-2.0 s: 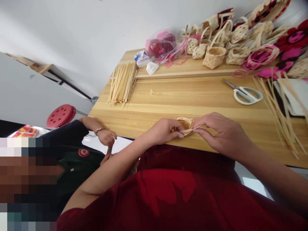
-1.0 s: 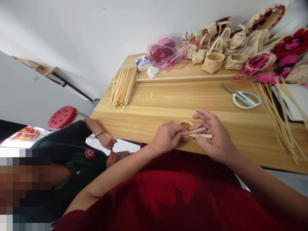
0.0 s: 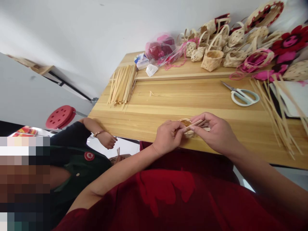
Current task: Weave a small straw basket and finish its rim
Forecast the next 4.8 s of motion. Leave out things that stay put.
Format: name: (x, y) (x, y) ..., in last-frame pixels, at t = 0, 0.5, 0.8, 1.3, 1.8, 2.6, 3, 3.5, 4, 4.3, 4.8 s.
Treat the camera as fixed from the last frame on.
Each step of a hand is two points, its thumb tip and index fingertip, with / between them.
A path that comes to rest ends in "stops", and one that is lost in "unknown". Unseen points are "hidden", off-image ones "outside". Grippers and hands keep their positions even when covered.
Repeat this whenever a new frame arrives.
left hand: (183, 129)/(184, 131) (183, 128)/(183, 131) (183, 132)/(184, 132) (178, 130)/(184, 133) (184, 130)/(186, 136) (188, 135)/(185, 134) (182, 130)/(177, 136) (184, 135)/(191, 137) (188, 130)/(186, 132) stops
right hand: (190, 126)/(191, 122) (192, 127)/(196, 127) (192, 125)/(196, 126) (193, 127)/(199, 127) (193, 126)/(199, 127) (194, 126)/(198, 126) (194, 126)/(199, 126) (196, 126)/(201, 126) (195, 126)/(197, 126) (195, 125)/(197, 125) (194, 124)/(196, 123)

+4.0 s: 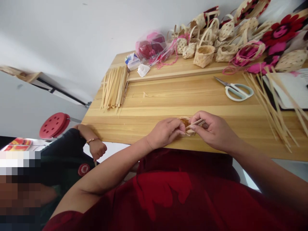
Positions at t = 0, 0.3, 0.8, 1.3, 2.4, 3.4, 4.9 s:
right hand: (190, 126)/(193, 126) (190, 125)/(193, 125) (189, 124)/(191, 123) (189, 124)/(191, 124) (188, 125)/(190, 124) (189, 132)/(195, 134) (194, 131)/(192, 133)

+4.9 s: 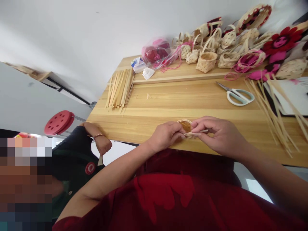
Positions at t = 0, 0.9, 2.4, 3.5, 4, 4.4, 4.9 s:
small unfinished woven straw basket: (186, 128) (187, 125) (183, 124) (183, 122) (182, 122) (182, 123) (183, 125)
left hand: (185, 134)/(184, 135) (181, 130)/(182, 132) (186, 131)/(180, 132) (183, 127)/(180, 130) (183, 128)/(182, 129) (184, 128)/(184, 129) (179, 126)/(180, 128)
right hand: (195, 131)/(193, 134) (196, 135)/(189, 138) (189, 131)/(186, 129) (186, 133)/(187, 133) (185, 132)/(187, 134) (189, 128)/(187, 130) (190, 127)/(196, 118)

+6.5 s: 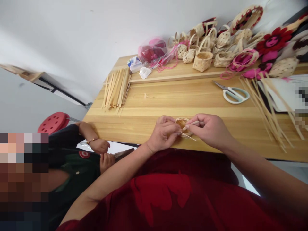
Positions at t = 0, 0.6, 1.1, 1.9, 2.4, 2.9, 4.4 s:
left hand: (179, 133)/(181, 135) (177, 132)/(180, 135) (178, 131)/(180, 133) (181, 129)/(183, 125) (179, 128)/(184, 130) (178, 128)/(183, 131) (183, 134)/(185, 133)
right hand: (187, 128)/(188, 128) (183, 131)/(186, 128) (182, 134)/(181, 123) (182, 132)/(180, 121) (188, 130)/(184, 121) (188, 130)/(188, 125) (191, 126)/(197, 125)

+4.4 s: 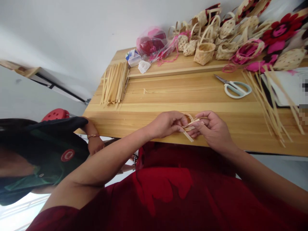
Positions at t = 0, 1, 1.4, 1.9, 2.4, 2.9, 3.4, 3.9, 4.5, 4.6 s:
left hand: (182, 129)/(184, 128) (188, 129)/(186, 131) (185, 124)/(184, 126) (191, 131)/(191, 131) (186, 119)/(183, 123) (183, 120)/(186, 124) (185, 127)/(187, 130) (186, 131)/(189, 133) (182, 123)/(184, 129) (179, 122)/(184, 128)
right hand: (191, 121)/(197, 119) (191, 122)/(193, 123) (192, 119)/(194, 119) (192, 121)/(196, 121) (194, 122)/(195, 123) (192, 121)/(192, 121) (193, 124)/(190, 118) (191, 127)/(185, 128) (186, 125)/(184, 113) (186, 126)/(185, 118)

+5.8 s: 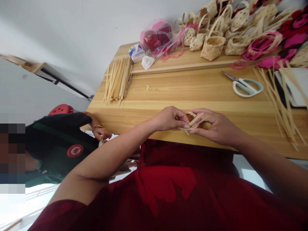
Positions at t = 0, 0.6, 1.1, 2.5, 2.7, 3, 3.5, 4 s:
left hand: (189, 128)/(189, 129) (188, 127)/(188, 128) (188, 124)/(187, 127) (184, 126)/(186, 128) (184, 126)/(186, 129) (187, 128)/(187, 119) (190, 131)/(192, 119) (188, 129)/(190, 130)
right hand: (189, 131)/(191, 129) (188, 131)/(190, 129) (189, 130)/(188, 128) (187, 129)/(189, 130) (186, 128)/(190, 130) (193, 128)/(204, 102) (190, 124)/(188, 127) (198, 127)/(197, 126)

